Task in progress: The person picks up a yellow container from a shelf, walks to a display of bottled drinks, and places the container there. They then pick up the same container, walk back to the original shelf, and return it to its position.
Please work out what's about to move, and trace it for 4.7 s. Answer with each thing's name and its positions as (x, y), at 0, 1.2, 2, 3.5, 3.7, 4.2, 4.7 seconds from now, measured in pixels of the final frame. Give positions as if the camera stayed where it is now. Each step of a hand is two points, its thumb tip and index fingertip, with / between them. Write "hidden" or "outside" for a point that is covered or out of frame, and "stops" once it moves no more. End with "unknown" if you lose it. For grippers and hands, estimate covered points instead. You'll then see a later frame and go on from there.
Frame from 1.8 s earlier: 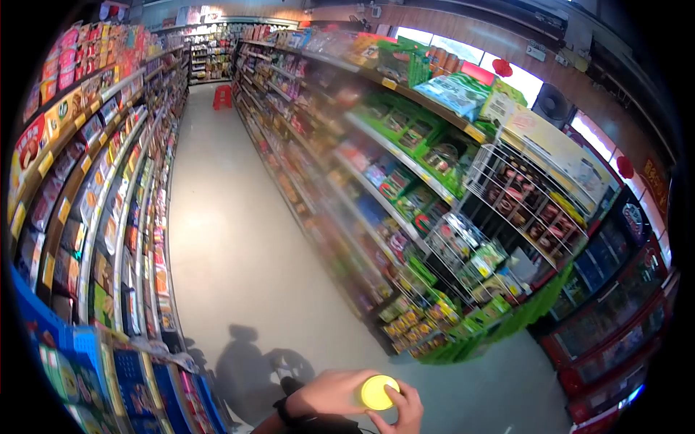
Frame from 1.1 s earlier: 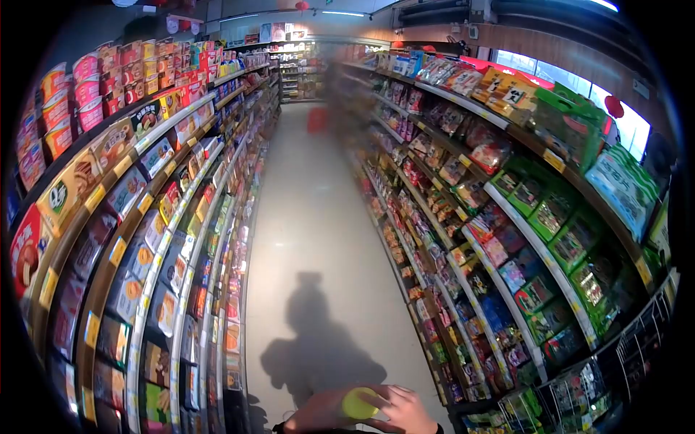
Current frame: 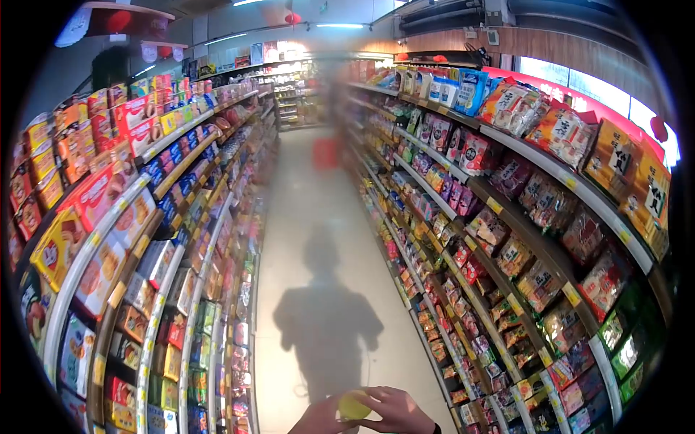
canister with yellow lid: (354, 406) (368, 175) (347, 140) (340, 117) (342, 117) (355, 117) (361, 122)
left hand: (362, 417)/(360, 397) (368, 177)/(369, 178) (349, 143)/(348, 140) (339, 117)/(341, 116) (341, 117)/(344, 116) (352, 117)/(357, 117) (357, 122)/(363, 122)
right hand: (356, 421)/(355, 394) (367, 176)/(369, 171) (348, 139)/(346, 135) (346, 124)/(350, 123) (352, 124)/(357, 121) (359, 124)/(363, 121) (361, 126)/(365, 124)

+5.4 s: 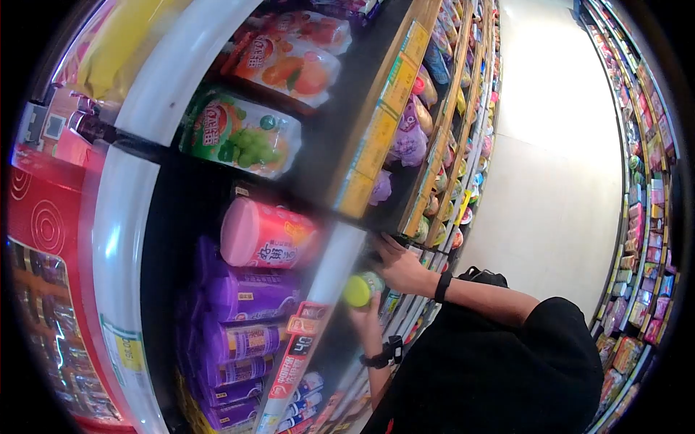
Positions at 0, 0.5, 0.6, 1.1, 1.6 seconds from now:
canister with yellow lid: (362, 289) (353, 290) (353, 289) (350, 282) (362, 255)
left hand: (377, 292)/(357, 283) (367, 293)/(349, 286) (365, 293)/(348, 286) (364, 286)/(347, 279) (382, 257)/(359, 249)
right hand: (378, 270)/(370, 256) (367, 265)/(361, 251) (364, 265)/(357, 250) (369, 264)/(362, 254) (393, 267)/(382, 247)

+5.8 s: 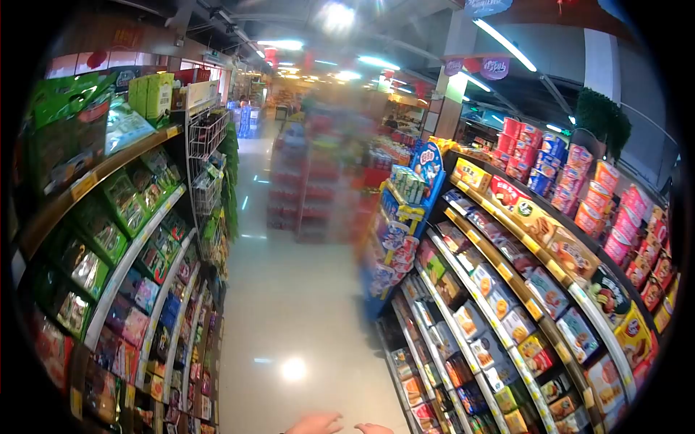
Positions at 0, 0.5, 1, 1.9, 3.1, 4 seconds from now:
left hand: (341, 427)/(339, 422) (337, 320)/(332, 317) (343, 261)/(344, 267) (340, 200)/(338, 201) (332, 151)/(331, 148) (331, 152)/(328, 148)
right hand: outside/(350, 430) (354, 331)/(350, 326) (350, 258)/(348, 262) (342, 208)/(342, 210) (334, 154)/(335, 148) (335, 153)/(332, 148)

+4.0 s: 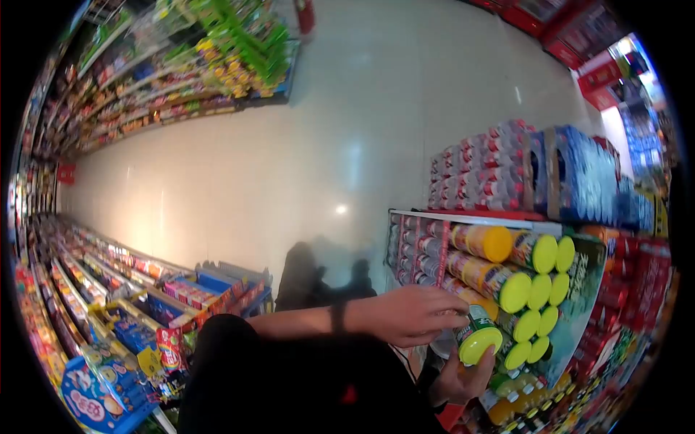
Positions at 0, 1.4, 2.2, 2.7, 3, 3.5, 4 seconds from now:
canister with yellow lid: (479, 341) (70, 125) (51, 149) (45, 163) (41, 165) (38, 172) (38, 176)
left hand: (435, 333)/(462, 321) (91, 133)/(91, 128) (63, 151)/(63, 152) (55, 165)/(55, 167) (48, 166)/(49, 167) (43, 173)/(45, 175) (44, 176)/(45, 177)
right hand: (456, 345)/(491, 341) (102, 123)/(94, 121) (65, 146)/(61, 146) (54, 162)/(51, 162) (48, 163)/(46, 162) (45, 172)/(43, 172) (43, 174)/(42, 174)

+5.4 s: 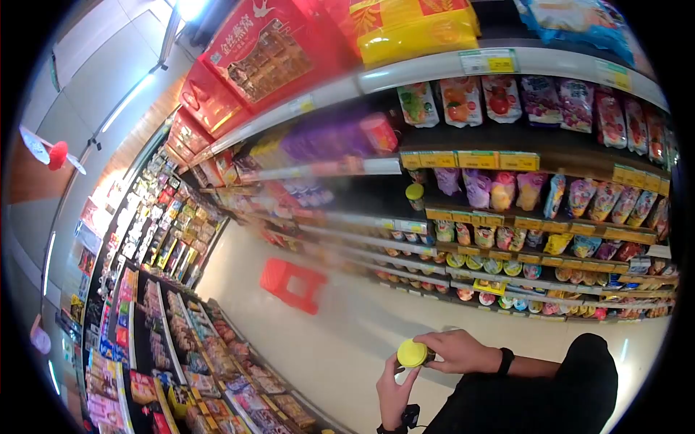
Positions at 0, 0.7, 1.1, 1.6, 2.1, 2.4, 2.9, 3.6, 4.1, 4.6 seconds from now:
canister with yellow lid: (414, 354) (387, 216) hidden hidden hidden hidden hidden hidden hidden hidden
left hand: (418, 367)/(400, 354) (384, 230)/(381, 213) (397, 196)/(400, 181) (403, 206)/(409, 197) (419, 232)/(420, 226) (493, 338)/(499, 330) unknown
right hand: (427, 364)/(416, 342) (388, 226)/(393, 206) (398, 200)/(407, 183) (400, 201)/(407, 191) (477, 295)/(486, 287) (545, 365)/(551, 360) unknown

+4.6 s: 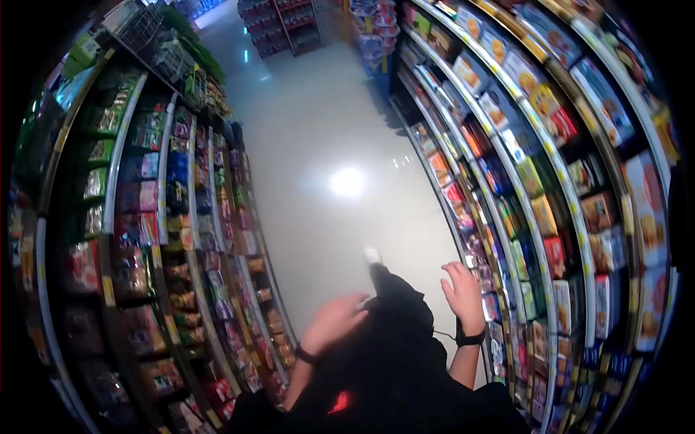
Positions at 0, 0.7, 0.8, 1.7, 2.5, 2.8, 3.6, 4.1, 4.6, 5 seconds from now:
canister with yellow lid: hidden hidden hidden outside outside outside outside outside outside (250, 22)
left hand: (365, 309)/(364, 293) (277, 79)/(280, 77) (269, 65)/(272, 64) (267, 3)/(269, 4) outside outside outside outside outside/(247, 0) (251, 14)/(253, 22)
right hand: (445, 280)/(446, 268) (310, 52)/(310, 49) (304, 41)/(305, 38) outside outside outside outside outside outside (251, 25)/(246, 31)

